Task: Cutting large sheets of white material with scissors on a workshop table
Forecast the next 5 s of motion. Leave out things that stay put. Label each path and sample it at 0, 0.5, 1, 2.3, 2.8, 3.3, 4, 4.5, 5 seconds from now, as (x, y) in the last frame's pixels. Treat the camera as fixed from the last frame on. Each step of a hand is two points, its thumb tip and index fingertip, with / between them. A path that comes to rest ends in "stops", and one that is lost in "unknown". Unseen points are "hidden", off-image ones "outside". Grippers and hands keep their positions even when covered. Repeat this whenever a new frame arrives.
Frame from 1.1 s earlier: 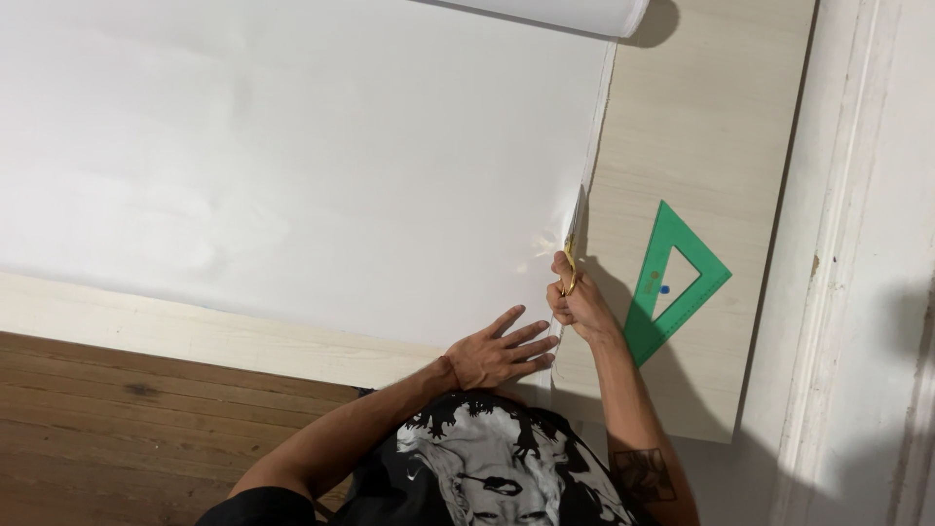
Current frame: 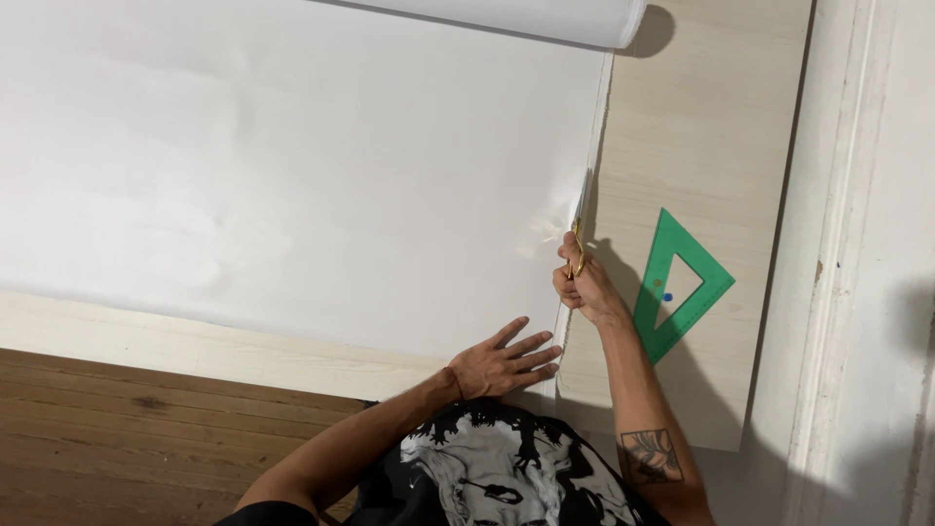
gold-handled scissors: (577, 224) (579, 218) (583, 198) (586, 167) (585, 163) (586, 160) (590, 144) (584, 181) (638, 224)
left hand: (531, 391)/(556, 368) (529, 383)/(557, 370) (531, 381)/(557, 370) (530, 371)/(558, 367) (527, 370)/(556, 367) (529, 370)/(555, 366) (527, 371)/(555, 367) (530, 379)/(556, 368) (537, 403)/(555, 357)
right hand: (571, 232)/(561, 257) (570, 224)/(564, 247) (580, 200)/(568, 230) (580, 170)/(577, 208) (575, 168)/(576, 199) (576, 162)/(575, 193) (578, 144)/(578, 176) (582, 184)/(575, 213) (613, 252)/(609, 255)

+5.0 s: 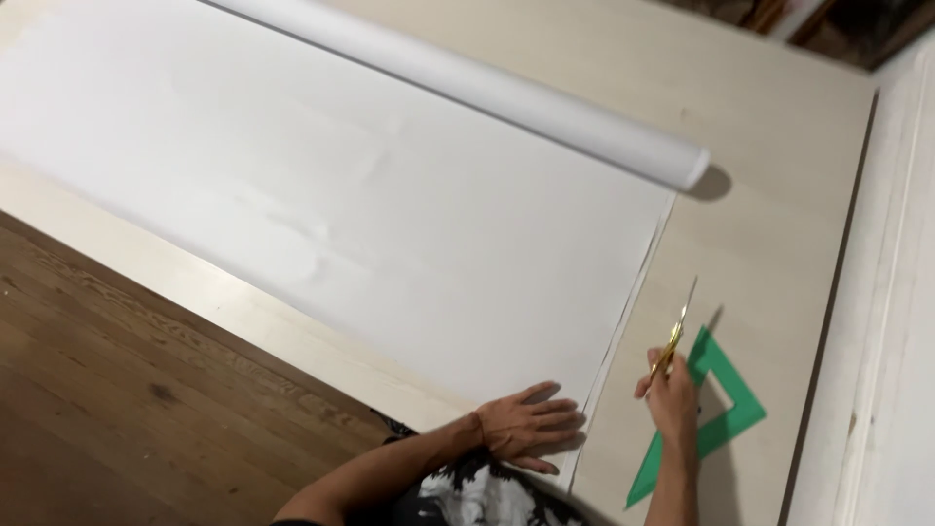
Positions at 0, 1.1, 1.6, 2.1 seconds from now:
left hand: (555, 471)/(581, 431) (490, 409)/(494, 378) (374, 443)/(368, 411) (214, 467)/(104, 495)

